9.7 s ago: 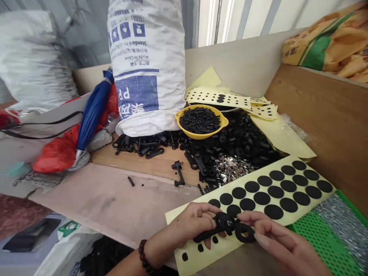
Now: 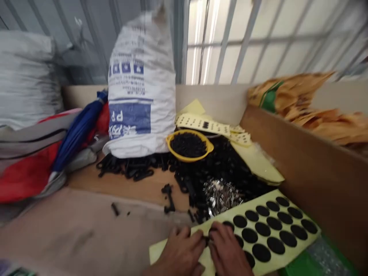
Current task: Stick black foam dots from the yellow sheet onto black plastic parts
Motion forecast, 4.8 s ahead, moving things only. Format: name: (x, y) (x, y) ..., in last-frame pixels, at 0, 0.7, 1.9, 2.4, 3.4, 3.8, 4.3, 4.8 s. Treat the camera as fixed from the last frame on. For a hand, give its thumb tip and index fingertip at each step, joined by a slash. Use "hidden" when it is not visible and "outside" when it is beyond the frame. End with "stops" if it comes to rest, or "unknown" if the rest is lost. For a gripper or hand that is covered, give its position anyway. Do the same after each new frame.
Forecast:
yellow sheet of black foam dots: (239, 236) (241, 247) stops
black foam ring: (213, 232) (204, 247) (212, 251) (226, 251) (220, 253) (220, 253) stops
black plastic handle part: (169, 199) (169, 199) (173, 202) (208, 247) (204, 253) stops
left hand: (204, 269)/(204, 251) (207, 272)/(203, 256) (172, 211)/(177, 200) (213, 256)/(220, 242) (210, 245)/(222, 245) (209, 249)/(221, 246) (211, 247)/(221, 248) (209, 253)/(217, 246)
right hand: (215, 243)/(209, 242) (213, 245)/(212, 254) (224, 247)/(229, 262) (233, 248)/(240, 266) (230, 251)/(236, 267) (230, 249)/(236, 266) (227, 252)/(234, 268) (225, 248)/(230, 264)

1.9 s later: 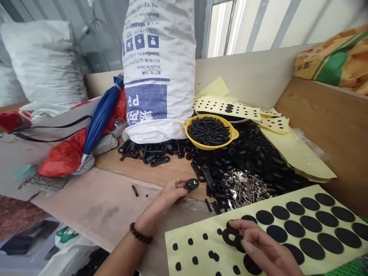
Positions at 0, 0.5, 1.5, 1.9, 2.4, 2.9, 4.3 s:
black foam ring: (231, 237) (247, 240) (240, 240) (239, 240) (237, 240) (236, 239) (236, 243)
black plastic handle part: (189, 186) (228, 234) (224, 240) (225, 241) (223, 242) (223, 239) (226, 251)
left hand: (188, 194)/(193, 184) (232, 243)/(240, 229) (229, 231)/(242, 232) (227, 235)/(240, 233) (230, 233)/(240, 235) (227, 238)/(236, 232) (237, 238)/(237, 235)
right hand: (246, 236)/(249, 250) (257, 239)/(264, 257) (252, 240)/(257, 255) (252, 239)/(257, 255) (248, 241)/(255, 256) (246, 237)/(251, 252) (247, 243)/(240, 243)

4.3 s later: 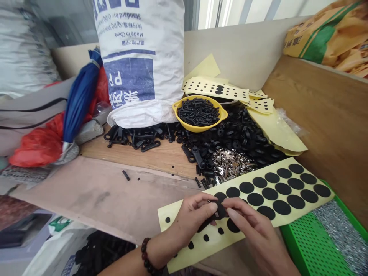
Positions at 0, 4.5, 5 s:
pile of black plastic handle parts: (140, 136) (140, 136) (140, 150)
left hand: (220, 206)/(220, 204) (109, 140)/(107, 140) (129, 157)/(132, 151)

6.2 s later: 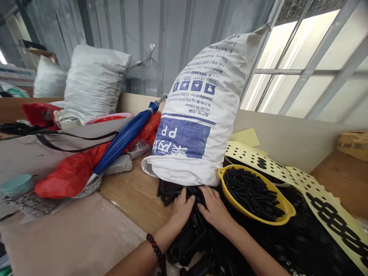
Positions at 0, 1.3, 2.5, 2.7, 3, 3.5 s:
yellow bowl of black pins: (255, 194) (255, 194) (249, 188) (247, 190) (249, 186) (238, 147)
pile of black plastic handle parts: (194, 226) (187, 232) (208, 222) (215, 226) stops
left hand: (190, 196)/(187, 187) (157, 215)/(154, 194) (198, 216)/(199, 198) (233, 203)/(225, 189) (242, 188)/(236, 178) (228, 154)/(227, 148)
right hand: (201, 204)/(196, 188) (194, 183)/(198, 177) (264, 187)/(258, 186) (279, 188)/(278, 188) (277, 183)/(277, 187) (237, 172)/(235, 172)

